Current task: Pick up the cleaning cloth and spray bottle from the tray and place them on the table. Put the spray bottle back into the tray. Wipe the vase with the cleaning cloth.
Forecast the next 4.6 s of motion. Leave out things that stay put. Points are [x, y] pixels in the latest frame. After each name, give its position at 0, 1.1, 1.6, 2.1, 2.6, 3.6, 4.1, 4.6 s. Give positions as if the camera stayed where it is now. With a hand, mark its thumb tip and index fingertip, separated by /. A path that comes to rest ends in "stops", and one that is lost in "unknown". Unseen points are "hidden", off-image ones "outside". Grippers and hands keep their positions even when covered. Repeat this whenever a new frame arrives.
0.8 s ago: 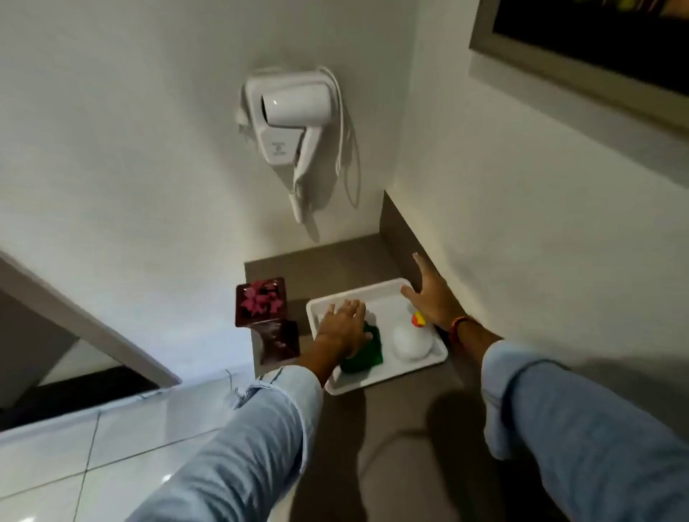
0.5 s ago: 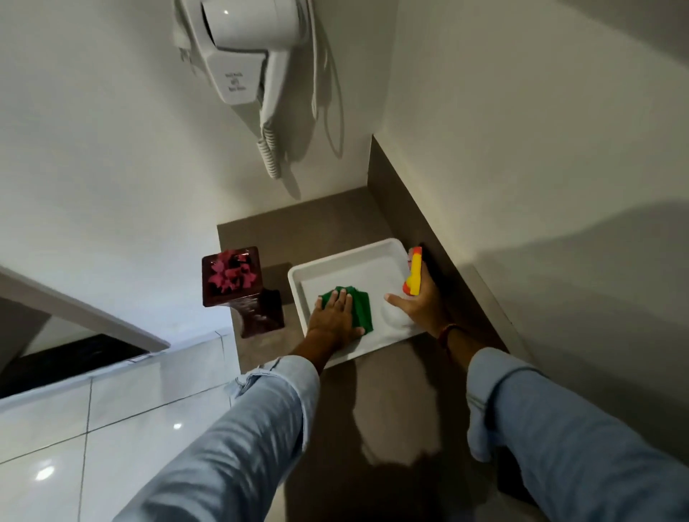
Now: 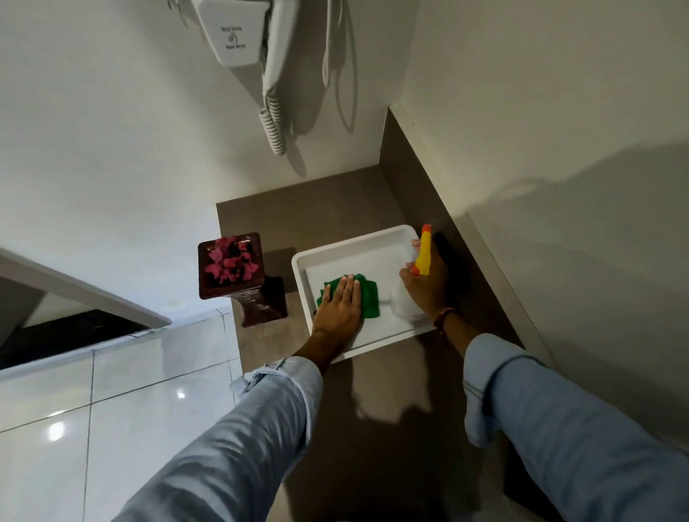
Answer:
green cleaning cloth: [357, 296] [220, 432] [243, 406] [252, 362] [221, 351] [268, 311] [237, 309] [212, 341]
white spray bottle with yellow nozzle: [413, 286] [298, 502] [361, 391] [412, 316] [379, 343] stops
left hand: [356, 305]/[355, 278] [227, 436]/[214, 412] [249, 411]/[235, 388] [254, 373]/[241, 355] [235, 358]/[227, 348] [274, 309]/[257, 309] [265, 306]/[243, 320] [229, 323]/[233, 328]
right hand: [405, 268]/[426, 231] [261, 416]/[274, 422] [341, 342]/[337, 303] [400, 278]/[412, 252] [290, 336]/[306, 300] [245, 285]/[240, 234] stops

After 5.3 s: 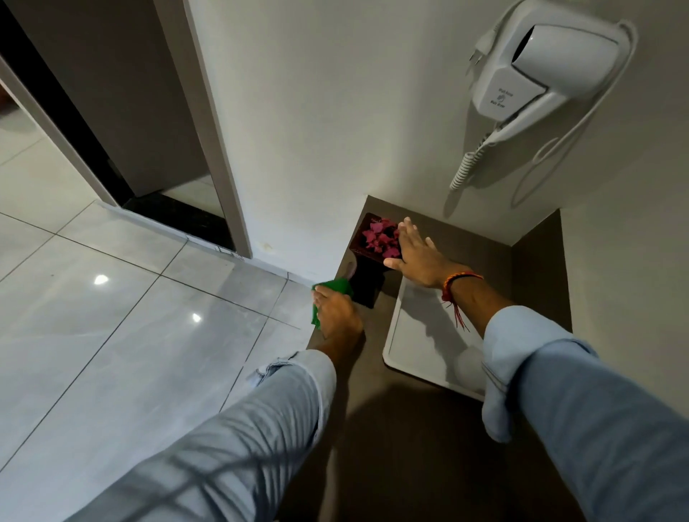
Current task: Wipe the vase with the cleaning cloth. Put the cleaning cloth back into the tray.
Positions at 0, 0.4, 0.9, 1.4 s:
green cleaning cloth: [333, 291] [380, 317] [348, 266] [375, 307]
left hand: [346, 303]/[330, 292] [373, 315]/[368, 318] [352, 280]/[347, 262] [370, 301]/[370, 304]
right hand: [385, 262]/[402, 226] [385, 261]/[400, 225] [386, 262]/[401, 226] [414, 242]/[428, 228]

